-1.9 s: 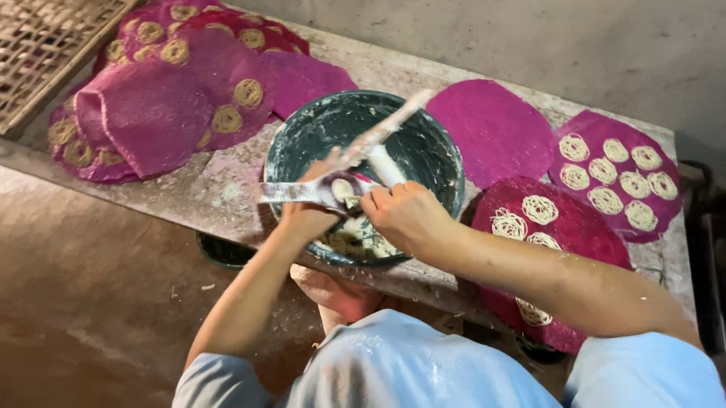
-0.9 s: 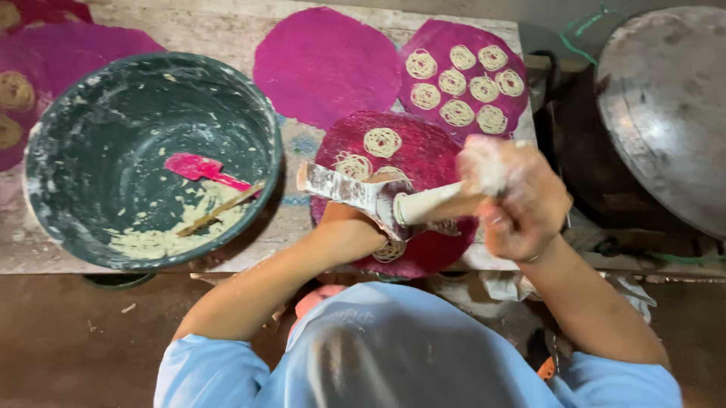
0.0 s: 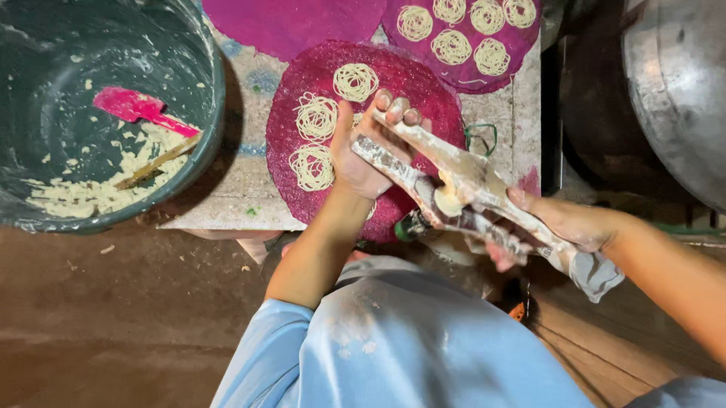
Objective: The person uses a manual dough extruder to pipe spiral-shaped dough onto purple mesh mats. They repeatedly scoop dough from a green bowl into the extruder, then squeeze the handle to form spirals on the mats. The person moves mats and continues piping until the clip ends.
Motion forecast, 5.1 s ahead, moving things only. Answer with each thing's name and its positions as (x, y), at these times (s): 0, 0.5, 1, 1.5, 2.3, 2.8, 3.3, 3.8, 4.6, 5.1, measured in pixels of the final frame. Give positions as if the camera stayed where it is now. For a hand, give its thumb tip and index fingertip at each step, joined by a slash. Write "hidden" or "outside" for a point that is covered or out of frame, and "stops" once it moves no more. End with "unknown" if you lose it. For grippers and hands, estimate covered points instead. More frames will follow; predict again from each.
wooden dough extruder: (459, 190) (440, 179) (445, 174) (458, 160) (446, 122) (460, 110) (464, 94) (454, 87) (422, 47) (439, 31)
left hand: (335, 98)/(377, 112) (342, 104)/(358, 122) (345, 91)/(363, 108) (380, 151)/(389, 139) (343, 52)/(366, 76) (354, 47)/(375, 67) (392, 76)/(411, 83) (369, 25)/(387, 24) (319, 1)/(341, 17) (365, 17)/(406, 45)
right hand: (512, 193)/(486, 234) (486, 196)/(491, 232) (495, 189)/(497, 217) (497, 180)/(488, 202) (482, 147)/(480, 172) (493, 133)/(492, 162) (495, 119)/(494, 143) (492, 108)/(483, 139) (461, 72)/(460, 97) (475, 61)/(471, 86)

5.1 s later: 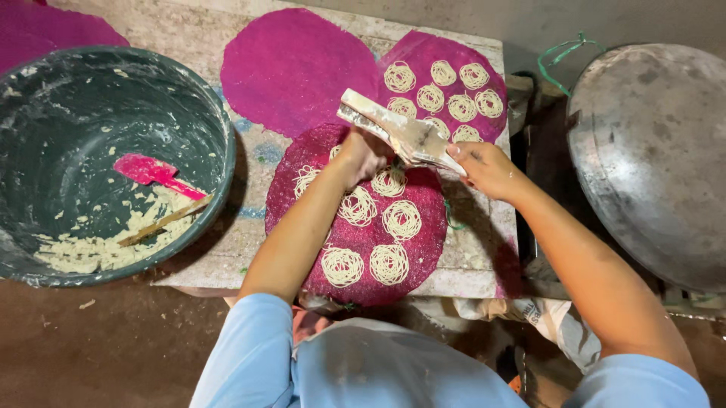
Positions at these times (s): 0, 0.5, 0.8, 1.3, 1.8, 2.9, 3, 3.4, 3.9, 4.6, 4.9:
wooden dough extruder: (413, 138) (456, 139) (505, 237) (473, 232) (460, 231) stops
dark red mesh mat: (356, 213) (356, 213) (356, 213) (356, 213) (355, 215) (354, 207) (359, 204) (344, 218) (348, 218) (350, 115) (351, 63)
purple mesh mat: (299, 71) (299, 71) (299, 71) (299, 71) (299, 71) outside (47, 20) (96, 143) stops
left hand: (359, 110)/(394, 132) (326, 137)/(332, 125) (266, 200)/(260, 178) (275, 229)/(275, 210) (285, 224)/(277, 210) (286, 220)/(281, 213) (289, 218)/(284, 209) (273, 231)/(277, 226) (264, 234)/(262, 232) (266, 160)/(258, 159) (288, 117)/(284, 122)
right hand: (451, 149)/(449, 168) (484, 183)/(469, 194) (501, 266)/(488, 250) (470, 261)/(491, 263) (442, 189)/(448, 175) (78, 68)/(62, 52) (51, 129)/(20, 97) (407, 171)/(414, 160) (418, 178)/(428, 178) (433, 55)/(436, 47) outside

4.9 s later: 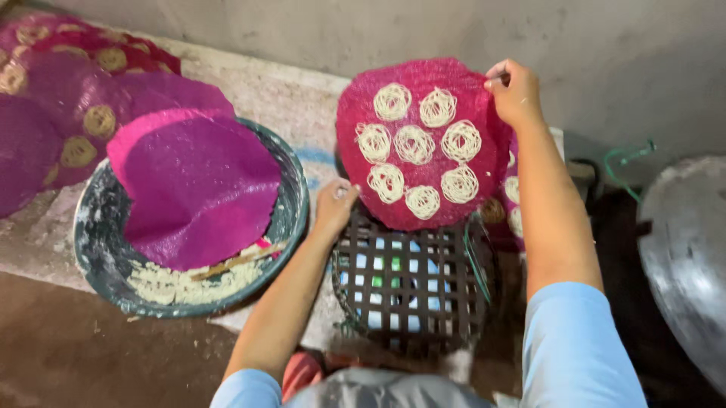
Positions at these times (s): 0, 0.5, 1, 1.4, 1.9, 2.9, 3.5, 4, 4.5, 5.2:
wooden dough extruder: (519, 324) (519, 324) (519, 324) (519, 324) (519, 324) (519, 324) (519, 324) (528, 325) (539, 322) (207, 346)
dark red mesh mat: (422, 144) (394, 140) (391, 149) stops
purple mesh mat: (196, 187) (196, 187) (196, 187) (196, 187) (196, 187) (196, 187) (168, 162) (203, 125) (348, 240) (351, 246)
round dark woven tray: (411, 279) (411, 279) (418, 279) (414, 285) (401, 267) (354, 264) (359, 270) (359, 270) (359, 270) hidden
left hand: (359, 186)/(353, 189) (364, 171)/(359, 177) (355, 241)/(364, 232) (341, 249)/(342, 240) (250, 250)/(283, 247) (269, 293)/(266, 272) (88, 157)/(80, 140) (207, 114)/(195, 93) (384, 294)/(394, 285) (269, 333)/(289, 306)
right hand: (485, 80)/(487, 76) (430, 72)/(432, 61) (498, 257)/(520, 232) (505, 305)/(532, 285) (471, 290)/(475, 270) (419, 303)/(422, 291) (522, 350)/(567, 354) (510, 333)/(541, 328) (501, 341)/(519, 335) (285, 366)/(300, 316)

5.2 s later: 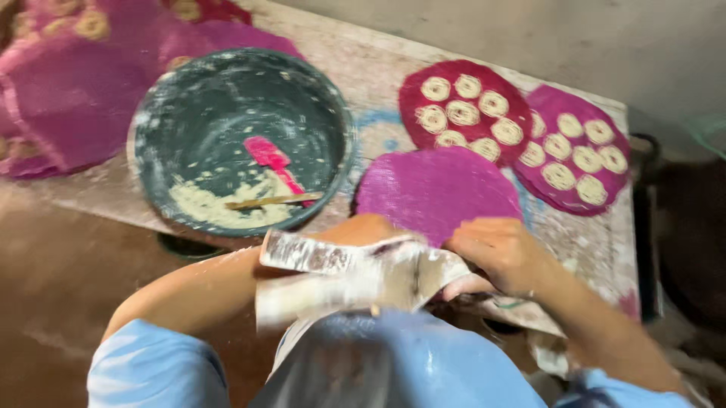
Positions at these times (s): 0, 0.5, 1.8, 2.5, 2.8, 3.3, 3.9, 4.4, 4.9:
wooden dough extruder: (391, 272) (243, 198) (158, 142) (161, 135) stops
pink spatula: (278, 165) (278, 165) (180, 169) (220, 73) (242, 104) (283, 136) (277, 106) (236, 119) (257, 118)
left hand: (397, 275)/(406, 253) (222, 209)/(236, 193) (176, 162)/(173, 156) (180, 156)/(174, 147) (176, 154)/(170, 143) (173, 152)/(165, 142) (174, 149)/(167, 138) stops
right hand: (447, 296)/(454, 253) (359, 222)/(377, 201) (204, 169)/(213, 165) (207, 135)/(206, 134) (264, 163)/(261, 162) (294, 147)/(293, 146) (285, 139)/(294, 128) (258, 135)/(237, 142) (293, 140)/(273, 126)

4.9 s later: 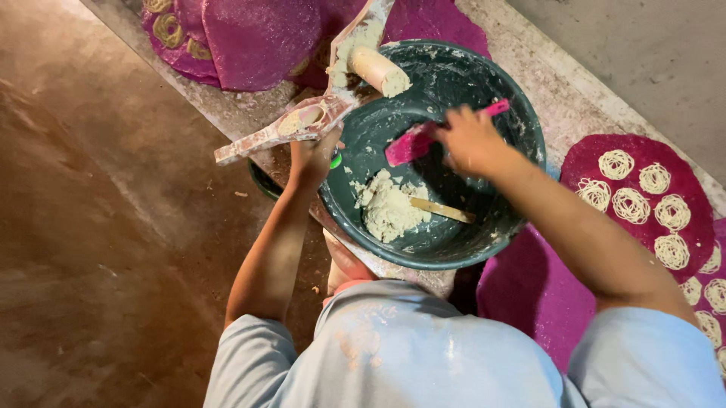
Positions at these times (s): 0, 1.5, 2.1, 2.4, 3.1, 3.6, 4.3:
wooden dough extruder: (329, 102) (372, 125) (404, 154) (400, 130) (419, 150) (399, 171) (404, 146)
pink spatula: (437, 134) (482, 165) stops
flat wooden stick: (440, 210) (478, 200) (455, 202) (428, 186) (466, 197) (460, 197) (405, 129)
left hand: (341, 125)/(336, 107) (379, 143)/(377, 105) (408, 177)/(410, 152) (408, 143)/(401, 102) (421, 157)/(420, 111) (401, 189)/(415, 158) (408, 164)/(408, 136)
right hand: (446, 159)/(433, 135) (526, 209)/(496, 202) (510, 217)/(501, 210) (448, 219)/(448, 189) (491, 205)/(477, 198) (536, 231)/(533, 222) (446, 216)/(428, 172)

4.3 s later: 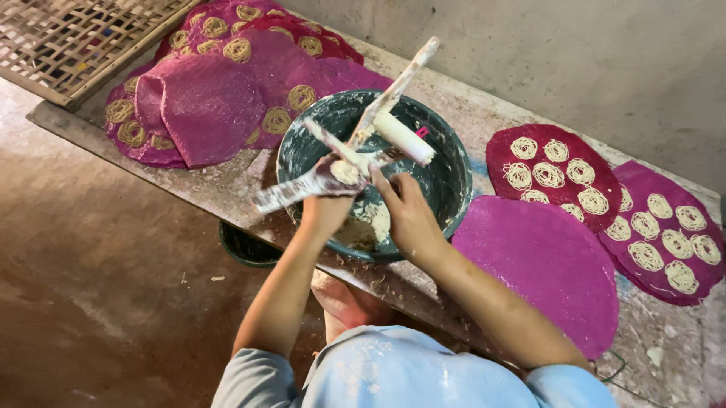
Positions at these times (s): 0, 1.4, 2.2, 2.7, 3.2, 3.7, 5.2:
wooden dough extruder: (349, 164) (551, 296) (602, 338) (558, 315) (567, 314) (558, 294) (539, 305)
flat wooden stick: (346, 151) (364, 234) stops
left hand: (357, 177)/(350, 156) (519, 323)/(527, 292) (518, 249)/(564, 216) (485, 233)/(498, 232) (497, 228)/(507, 228) (494, 256)/(502, 260) (464, 229)/(481, 240)
right hand: (397, 205)/(370, 171) (675, 339)/(668, 287) (653, 373)/(597, 386) (610, 344)/(586, 382) (613, 342)/(598, 379) (610, 328)/(589, 350) (579, 328)/(570, 363)

